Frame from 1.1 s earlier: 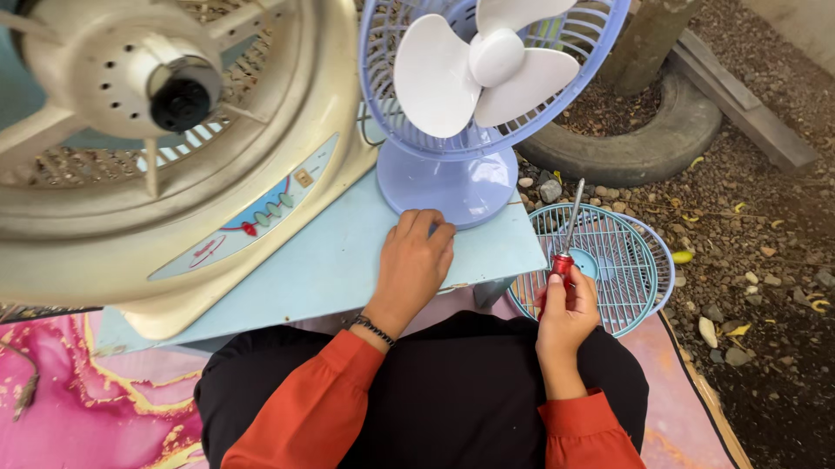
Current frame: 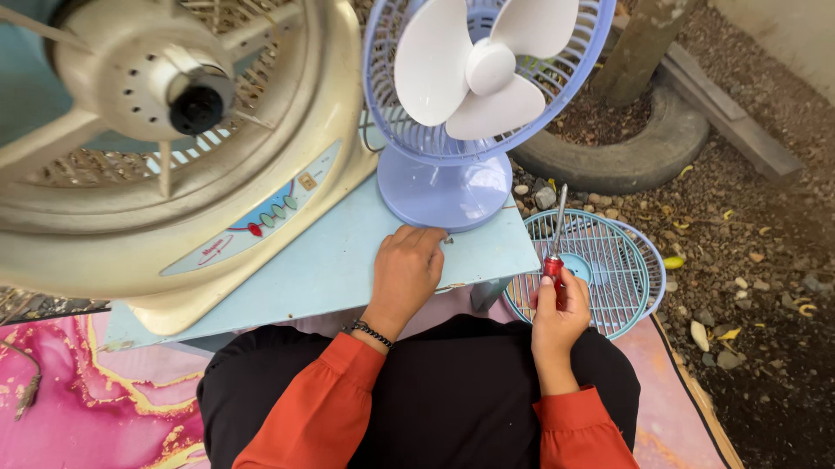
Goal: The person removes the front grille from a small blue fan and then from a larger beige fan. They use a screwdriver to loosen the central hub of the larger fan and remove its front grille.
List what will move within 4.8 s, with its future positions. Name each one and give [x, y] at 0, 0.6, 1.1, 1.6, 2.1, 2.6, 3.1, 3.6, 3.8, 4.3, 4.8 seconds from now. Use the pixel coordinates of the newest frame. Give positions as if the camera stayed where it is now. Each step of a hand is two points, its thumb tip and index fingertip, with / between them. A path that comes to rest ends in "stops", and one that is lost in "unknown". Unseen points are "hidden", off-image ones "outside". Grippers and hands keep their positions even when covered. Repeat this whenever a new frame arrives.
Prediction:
large beige fan: [176, 124] [176, 124] [176, 124] [160, 85] [181, 74] [122, 101] [102, 104] [153, 95] [196, 87] [222, 80] [244, 89]
red-handled screwdriver: [553, 261] [476, 251] [427, 234] [444, 227] [446, 224] [444, 220] [409, 206] [393, 201] [404, 202] [421, 200] [371, 176]
left hand: [435, 248]/[443, 237] [296, 246]/[294, 235] [103, 236]/outside [75, 186]/outside outside outside [108, 200]/[57, 201] [220, 228]/[139, 211] [304, 200]/[227, 198] [313, 216]/[260, 193] [190, 214]/[75, 168]
right hand: [546, 279]/[552, 266] [476, 275]/[485, 253] [431, 259]/[436, 237] [447, 250]/[447, 233] [449, 249]/[451, 229] [448, 244]/[452, 224] [413, 229]/[414, 214] [398, 227]/[397, 214] [407, 229]/[406, 215] [416, 229]/[422, 209] [300, 235]/[392, 155]

